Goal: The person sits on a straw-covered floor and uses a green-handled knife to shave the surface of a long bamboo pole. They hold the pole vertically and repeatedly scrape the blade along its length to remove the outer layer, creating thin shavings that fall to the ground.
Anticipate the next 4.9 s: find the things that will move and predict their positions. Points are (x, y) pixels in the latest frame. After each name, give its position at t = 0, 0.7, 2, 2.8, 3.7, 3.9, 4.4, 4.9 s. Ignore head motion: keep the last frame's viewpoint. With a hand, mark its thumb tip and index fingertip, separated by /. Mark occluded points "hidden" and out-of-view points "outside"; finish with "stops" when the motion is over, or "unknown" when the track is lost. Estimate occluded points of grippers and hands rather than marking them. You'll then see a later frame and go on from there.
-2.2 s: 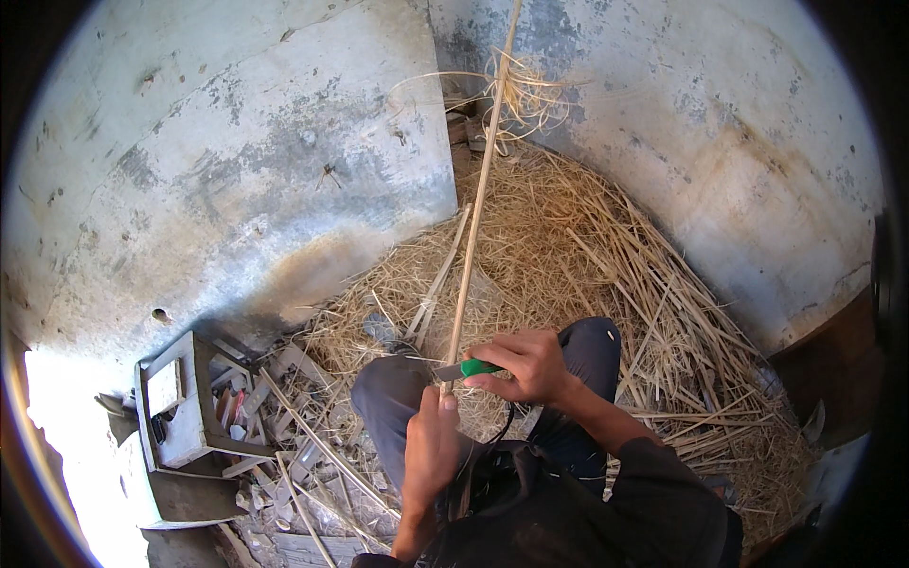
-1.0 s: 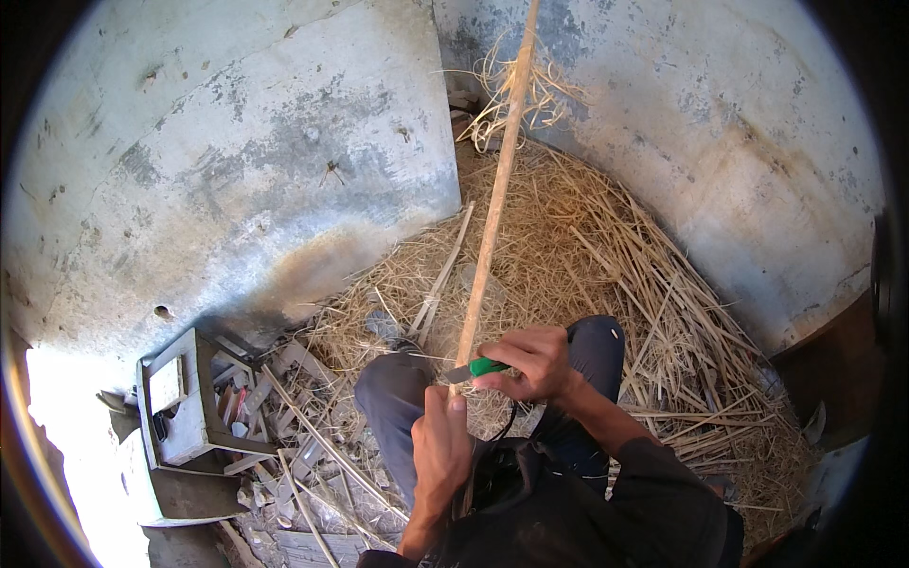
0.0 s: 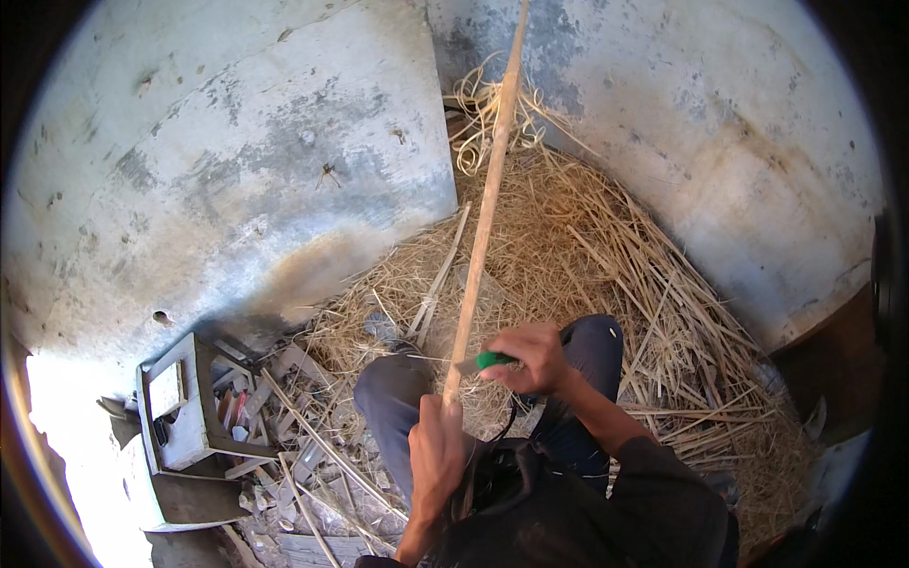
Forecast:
long split bamboo pole: (484, 227) (497, 241) (505, 285) (481, 231) (498, 265) (498, 266) (495, 289) (475, 246)
green-handled knife: (487, 361) (535, 271) (541, 248) (479, 360) (512, 284) (514, 278) (539, 212) (504, 296)
left hand: (456, 407)/(448, 410) (458, 418)/(457, 431) (461, 440)/(462, 448) (454, 415)/(456, 423) (451, 433)/(452, 444) (452, 434)/(454, 444) (451, 453)/(447, 460) (437, 416)/(452, 444)
right hand: (477, 376)/(490, 353) (526, 278)/(532, 274) (530, 258)/(540, 257) (472, 373)/(487, 349) (507, 287)/(513, 278) (505, 287)/(512, 273) (532, 214)/(540, 212) (497, 304)/(498, 289)

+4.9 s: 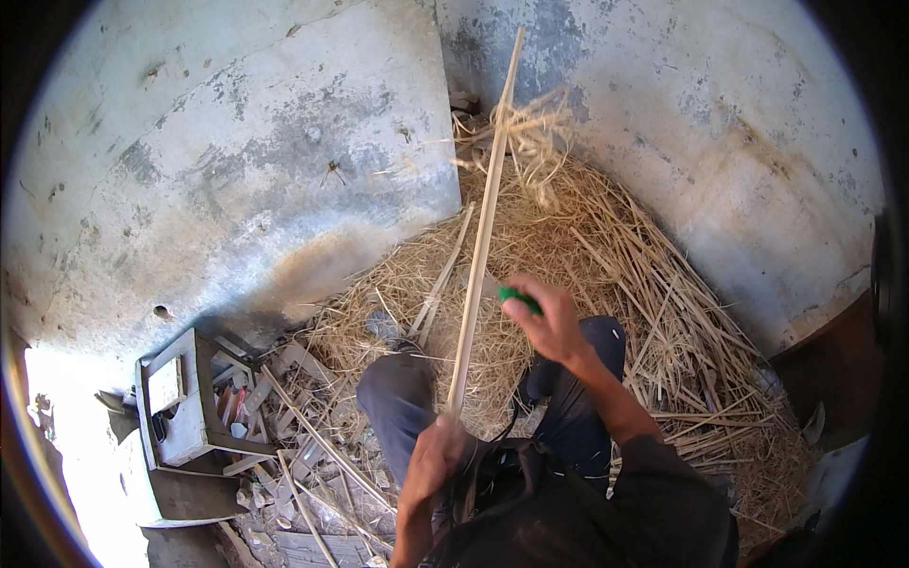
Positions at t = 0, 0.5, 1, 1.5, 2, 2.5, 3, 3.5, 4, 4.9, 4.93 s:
long split bamboo pole: (481, 246) (480, 228) (494, 245) (472, 233) (476, 235) (482, 235) (489, 235) (479, 234) (484, 255) (486, 286) (485, 281)
green-handled knife: (510, 295) (479, 358) (516, 291) (495, 331) (496, 333) (491, 352) (482, 370) (481, 359) (514, 294) (533, 234) (526, 251)
left hand: (442, 415)/(455, 444) (441, 393)/(463, 422) (448, 416)/(462, 435) (447, 409)/(453, 424) (453, 413)/(452, 426) (456, 413)/(450, 421) (459, 412)/(448, 416) (456, 414)/(446, 418) (459, 429)/(449, 439) (452, 443)/(442, 446) (452, 439)/(442, 441)
right hand: (504, 303)/(505, 289) (477, 373)/(483, 349) (505, 309)/(517, 291) (488, 345)/(498, 321) (491, 346)/(500, 324) (489, 365)/(495, 342) (484, 383)/(492, 360) (479, 374)/(488, 348) (509, 302)/(516, 283) (523, 242)/(529, 237) (517, 258)/(522, 250)

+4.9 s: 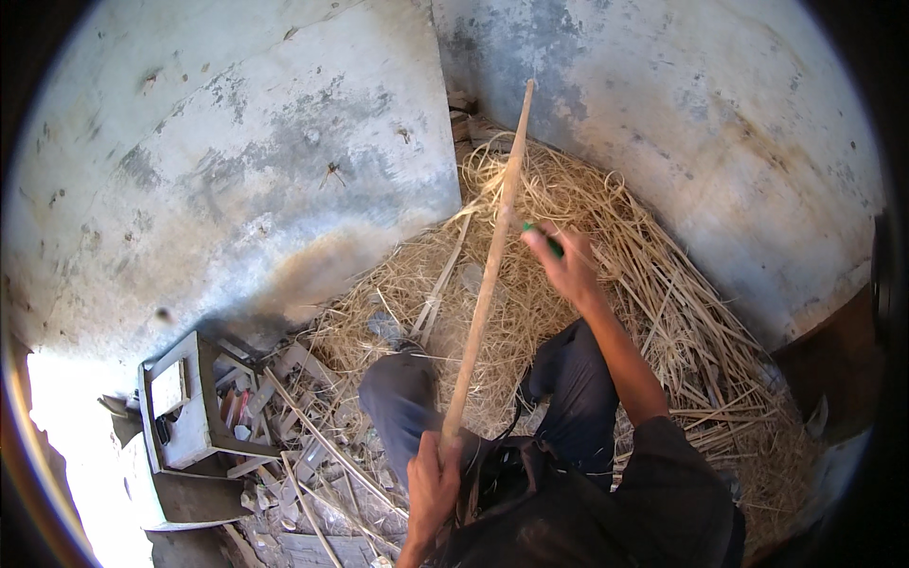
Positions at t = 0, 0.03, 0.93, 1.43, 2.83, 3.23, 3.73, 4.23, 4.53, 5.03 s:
long split bamboo pole: (487, 284) (487, 279) (485, 225) (476, 230) (479, 230) (476, 238) (480, 233) (492, 241) (480, 236) (502, 259)
green-handled knife: (534, 231) (526, 249) (478, 372) (482, 353) (482, 360) (500, 344) (483, 357) (487, 363) (477, 371) (516, 305)
left hand: (455, 441)/(445, 444) (455, 437)/(445, 439) (461, 402)/(452, 401) (456, 411)/(449, 418) (455, 412)/(456, 421) (457, 418)/(453, 426) (462, 416)/(460, 418) (467, 419)/(462, 425) (458, 415)/(459, 422) (467, 429)/(457, 435)
right hand: (524, 240)/(529, 235) (518, 256)/(523, 248) (474, 386)/(485, 361) (479, 367)/(486, 343) (481, 366)/(494, 341) (492, 356)/(502, 335) (478, 369)/(490, 345) (482, 372)/(494, 351) (473, 385)/(487, 362) (505, 319)/(516, 303)

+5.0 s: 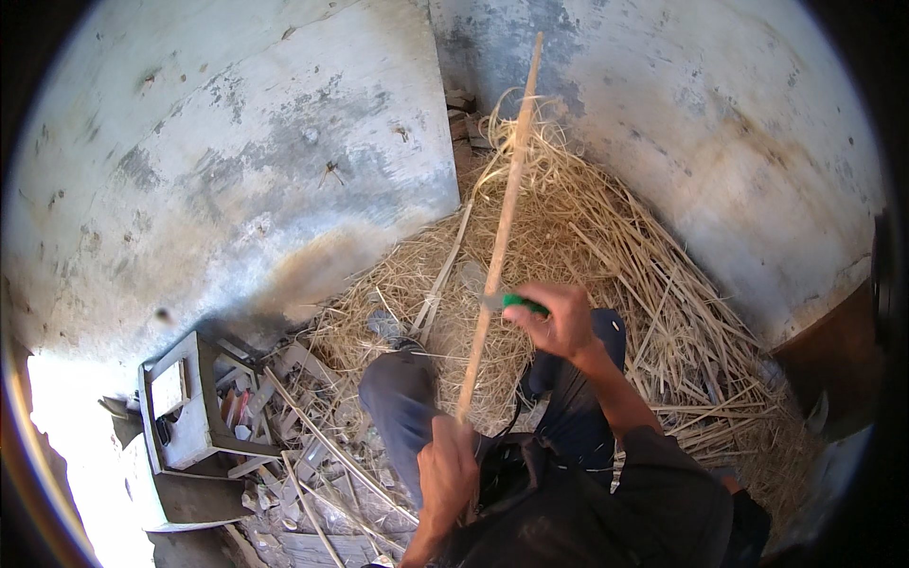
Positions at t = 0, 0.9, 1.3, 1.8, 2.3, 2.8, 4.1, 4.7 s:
long split bamboo pole: (498, 256) (480, 239) (489, 250) (475, 270) (475, 294) (490, 268) (434, 240) (503, 227)
green-handled knife: (513, 301) (485, 348) (504, 297) (504, 243) (524, 201) (528, 235) (525, 299) (545, 287)
left hand: (466, 426)/(457, 432) (462, 416)/(452, 419) (461, 423)/(452, 428) (452, 433)/(446, 441) (452, 447)/(446, 454) (452, 417)/(461, 440) (431, 395)/(441, 403) (461, 391)/(474, 400)
right hand: (502, 315)/(513, 299) (478, 363)/(492, 337) (491, 313)/(504, 297) (493, 255)/(503, 246) (505, 201)/(517, 198) (517, 235)/(538, 203) (508, 297)/(501, 285) (520, 293)/(516, 265)

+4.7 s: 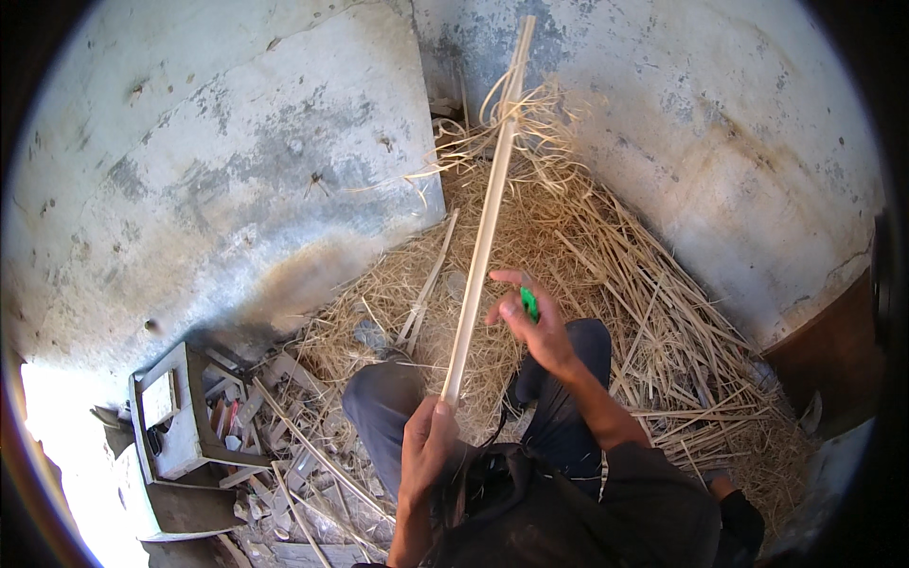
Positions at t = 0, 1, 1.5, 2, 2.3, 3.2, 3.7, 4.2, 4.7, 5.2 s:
long split bamboo pole: (484, 239) (473, 230) (466, 232) (491, 251) (487, 241) (488, 265) (492, 301) (477, 267) (480, 250) (496, 276)
green-handled knife: (527, 298) (477, 358) (476, 355) (525, 305) (484, 353) (502, 320) (552, 236) (476, 342) (476, 358) (527, 282)
left hand: (444, 403)/(457, 411) (452, 390)/(455, 400) (443, 392)/(454, 405) (454, 416)/(457, 431) (452, 413)/(454, 423) (454, 434)/(455, 442) (447, 460)/(450, 470) (436, 427)/(445, 441) (443, 417)/(452, 436) (449, 436)/(459, 457)
right hand: (502, 305)/(497, 276) (476, 370)/(481, 350) (475, 366)/(484, 344) (519, 314)/(523, 303) (479, 366)/(484, 344) (496, 329)/(503, 311) (536, 242)/(542, 237) (472, 354)/(477, 334) (472, 371)/(478, 351) (515, 299)/(522, 290)

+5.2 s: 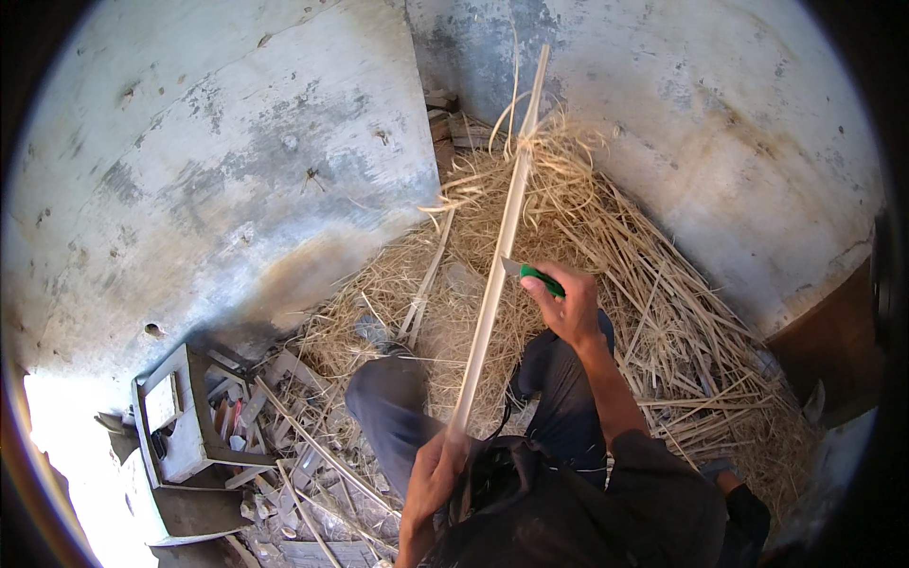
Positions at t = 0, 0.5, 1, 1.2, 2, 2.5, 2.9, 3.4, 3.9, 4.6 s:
long split bamboo pole: (498, 267) (481, 242) (493, 253) (516, 274) (486, 255) (489, 271) (499, 302) (462, 241) (495, 232) (495, 231)
green-handled knife: (530, 273) (483, 353) (513, 295) (539, 259) (493, 320) (510, 281) (555, 222) (514, 303) (477, 359) (483, 350)
left hand: (454, 431)/(464, 452) (441, 416)/(455, 438) (443, 424)/(454, 451) (457, 439)/(465, 464) (450, 428)/(457, 447) (451, 439)/(457, 457) (458, 460)/(461, 474) (427, 415)/(457, 427) (446, 400)/(459, 389) (453, 399)/(441, 376)
right hand: (518, 291)/(525, 281) (479, 365)/(483, 343) (504, 310)/(512, 295) (531, 266)/(534, 258) (487, 329)/(496, 309) (502, 291)/(507, 276) (536, 218)/(551, 236) (509, 310)/(509, 286) (473, 371)/(486, 349) (475, 368)/(492, 341)

